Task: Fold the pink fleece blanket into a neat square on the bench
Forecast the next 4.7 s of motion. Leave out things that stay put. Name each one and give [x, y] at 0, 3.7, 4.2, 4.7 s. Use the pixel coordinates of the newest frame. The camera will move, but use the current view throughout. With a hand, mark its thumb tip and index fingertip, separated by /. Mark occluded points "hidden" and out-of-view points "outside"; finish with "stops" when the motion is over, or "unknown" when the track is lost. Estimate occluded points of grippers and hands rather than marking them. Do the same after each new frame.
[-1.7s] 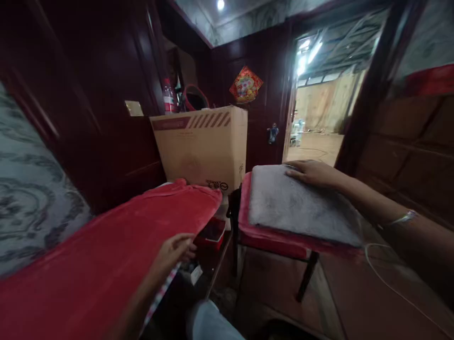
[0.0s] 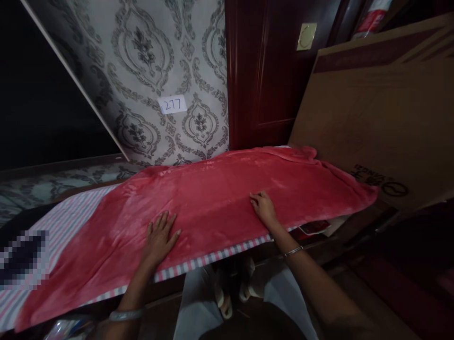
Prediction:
pink fleece blanket: [202, 208] [204, 208] [203, 208] [214, 203]
left hand: [176, 230]/[174, 215] [96, 217]/[97, 216] [92, 231]/[87, 232] [98, 243]/[93, 233]

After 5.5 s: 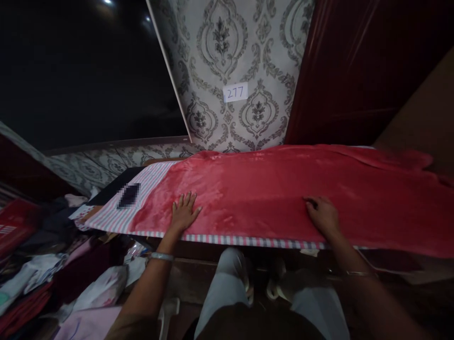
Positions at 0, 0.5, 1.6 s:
left hand: [200, 208]/[197, 194] [205, 206]/[201, 194] [230, 223]/[234, 218]
right hand: [308, 202]/[303, 199] [308, 201]/[303, 197] [283, 229]/[274, 219]

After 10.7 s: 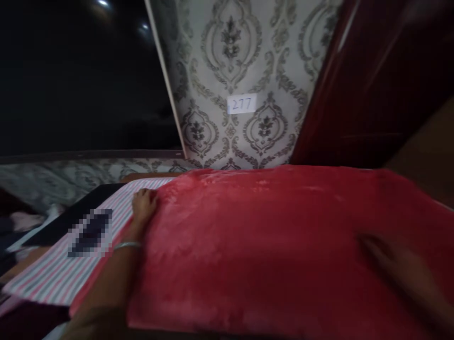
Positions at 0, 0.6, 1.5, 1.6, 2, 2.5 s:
pink fleece blanket: [284, 246] [261, 238] [260, 228] [259, 228] [256, 227] [269, 250]
left hand: [157, 197]/[156, 192] [178, 201]/[178, 201] [167, 195]/[167, 196] [170, 197]/[170, 197] [181, 202]/[177, 203] [164, 210]/[159, 212]
right hand: [363, 235]/[359, 235] [304, 203]/[301, 201] [320, 195]/[315, 197] [319, 197]/[314, 199] [306, 203]/[307, 205] [340, 216]/[333, 216]

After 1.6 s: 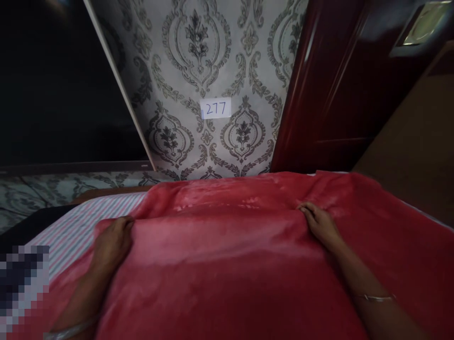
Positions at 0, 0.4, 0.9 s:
pink fleece blanket: [241, 253] [238, 252] [252, 288]
left hand: [131, 224]/[131, 223] [146, 229]/[141, 230] [109, 252]/[104, 254]
right hand: [302, 209]/[296, 210] [289, 216]/[290, 217] [324, 231]/[317, 230]

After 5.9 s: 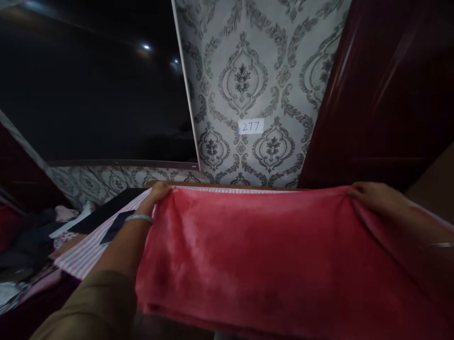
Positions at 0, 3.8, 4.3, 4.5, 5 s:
pink fleece blanket: [277, 255] [256, 215] [261, 222] [255, 225] [241, 219]
left hand: [175, 187]/[170, 192] [136, 214]/[135, 218] [130, 215]/[129, 214] unknown

